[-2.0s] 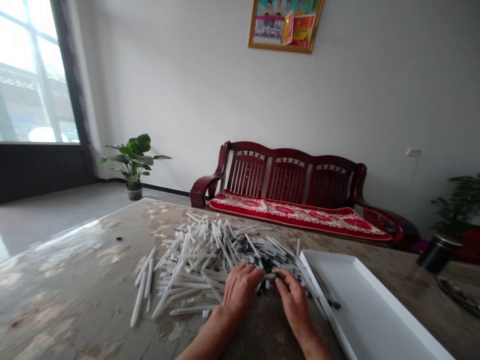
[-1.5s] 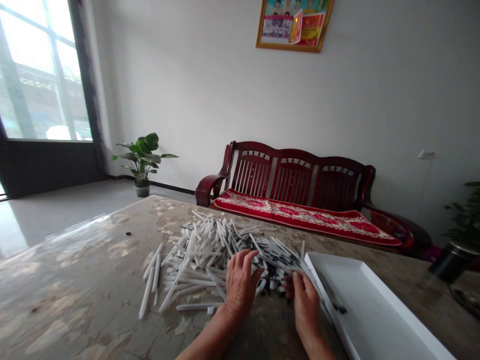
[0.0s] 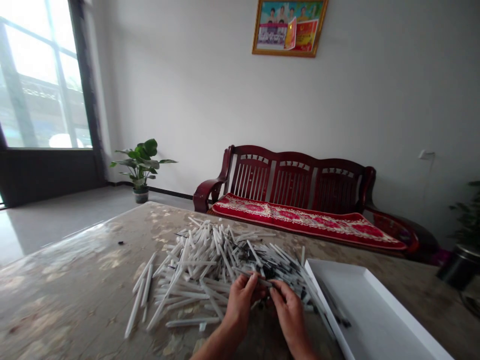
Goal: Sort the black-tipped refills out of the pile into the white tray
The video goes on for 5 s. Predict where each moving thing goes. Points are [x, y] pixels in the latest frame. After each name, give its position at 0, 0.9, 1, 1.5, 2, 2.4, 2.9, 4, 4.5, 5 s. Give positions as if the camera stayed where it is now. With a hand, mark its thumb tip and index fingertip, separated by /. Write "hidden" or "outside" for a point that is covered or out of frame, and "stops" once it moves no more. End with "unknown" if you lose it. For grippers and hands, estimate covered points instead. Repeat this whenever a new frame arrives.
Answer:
translucent white pen with black tip: [255, 279] [256, 279] [253, 277] [234, 265] [234, 265] [233, 266] [231, 267] [240, 268] [245, 270] [249, 274]
left hand: [259, 274]/[259, 279] [258, 270]/[254, 277] [257, 268]/[253, 277] [243, 261]/[241, 265] [242, 262]/[244, 269] [243, 262]/[241, 266] [239, 261]/[238, 269] [253, 267]/[248, 272] [258, 270]/[252, 274] [260, 272]/[254, 275]
right hand: [271, 284]/[267, 284] [270, 283]/[268, 282] [271, 283]/[269, 281] [281, 279]/[281, 282] [286, 280]/[282, 282] [281, 287]/[276, 283] [280, 282]/[277, 284] [285, 282]/[281, 284] [282, 283]/[278, 286] [280, 282]/[276, 281]

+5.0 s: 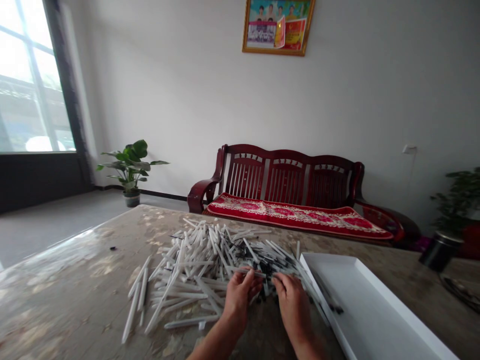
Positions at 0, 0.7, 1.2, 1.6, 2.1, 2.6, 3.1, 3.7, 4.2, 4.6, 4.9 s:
translucent white pen with black tip: [246, 271] [241, 267] [249, 272] [250, 273] [252, 273] [254, 274] [256, 276] stops
left hand: [256, 268]/[251, 272] [248, 265]/[245, 266] [258, 268]/[253, 271] [260, 270]/[255, 272] [260, 270]/[254, 272] [261, 271]/[255, 273] [263, 275]/[258, 275] stops
right hand: [276, 277]/[272, 276] [265, 298]/[261, 301] [275, 277]/[273, 271] [278, 275]/[277, 272] [273, 277]/[273, 274] [272, 277]/[272, 275] [276, 274]/[272, 286] [278, 275]/[270, 283] [275, 276]/[270, 281] [276, 276]/[272, 287] [277, 275]/[272, 289]

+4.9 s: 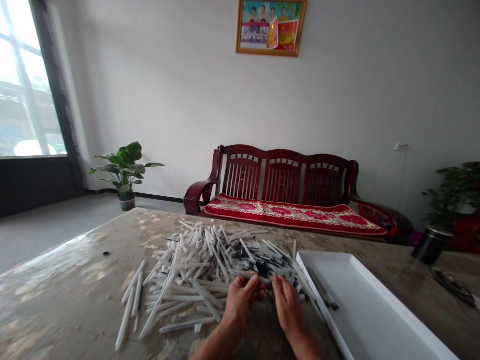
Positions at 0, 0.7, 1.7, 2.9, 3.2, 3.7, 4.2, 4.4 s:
translucent white pen with black tip: [255, 278] [255, 281] [245, 274] [256, 277] [257, 278] [336, 267] [324, 282] [323, 287]
left hand: [260, 276]/[256, 277] [261, 272]/[267, 296] [256, 269]/[251, 269] [263, 277]/[260, 276] [266, 281]/[262, 276] [273, 292]/[271, 292] [270, 290]/[270, 291] [261, 280]/[262, 282]
right hand: [273, 274]/[269, 289] [274, 274]/[278, 294] [279, 281]/[273, 273] unknown

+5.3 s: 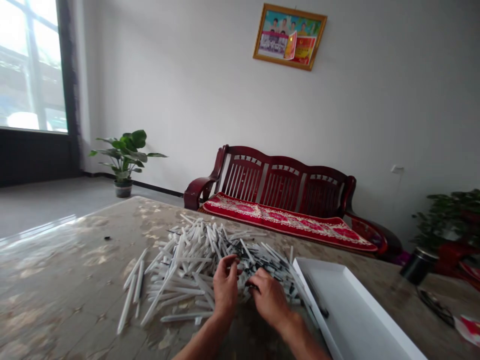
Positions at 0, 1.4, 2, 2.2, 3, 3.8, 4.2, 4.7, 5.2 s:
translucent white pen barrel: hidden hidden hidden hidden hidden [232, 260] [230, 259] [228, 259] [242, 269]
left hand: [239, 258]/[236, 259] [232, 256]/[231, 256] [226, 255]/[225, 253] [224, 255]/[223, 252] [246, 262]/[244, 259] [241, 259]/[239, 263] [239, 260]/[236, 261] [234, 257]/[231, 261] [252, 264]/[245, 269]
right hand: [255, 288]/[245, 288] [262, 267]/[260, 264] [241, 278]/[238, 276] [245, 278]/[240, 275] [259, 266]/[258, 267] [264, 274]/[252, 265] [264, 273]/[258, 273] stops

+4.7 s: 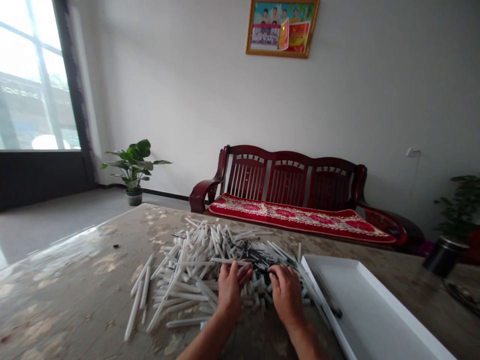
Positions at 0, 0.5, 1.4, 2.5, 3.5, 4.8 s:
translucent white pen barrel: [233, 261] [247, 270] [242, 268] [246, 269] [247, 270] [250, 272]
left hand: [237, 258]/[235, 263] [255, 265]/[250, 270] [253, 265]/[247, 269] [253, 268]/[249, 268] [257, 268]/[250, 269] [261, 270]/[254, 271]

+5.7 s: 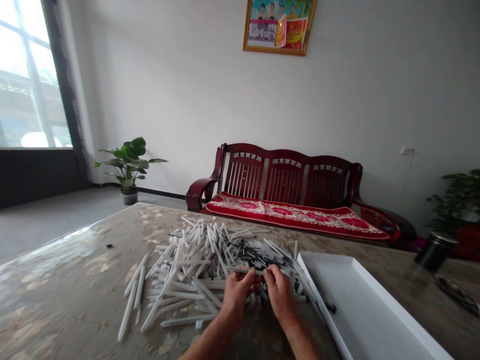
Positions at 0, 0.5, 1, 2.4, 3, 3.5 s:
translucent white pen barrel: [247, 271] [249, 272] [249, 272] [237, 264] [247, 265] [250, 264]
left hand: [258, 269]/[252, 272] [259, 270]/[254, 273] [258, 270]/[254, 273] [246, 258]/[243, 260] [251, 264]/[249, 264] [254, 265]/[252, 264]
right hand: [264, 268]/[264, 279] [268, 265]/[267, 283] [268, 265]/[265, 282] [269, 281]/[266, 279] [267, 274]/[262, 273] [264, 269]/[263, 271]

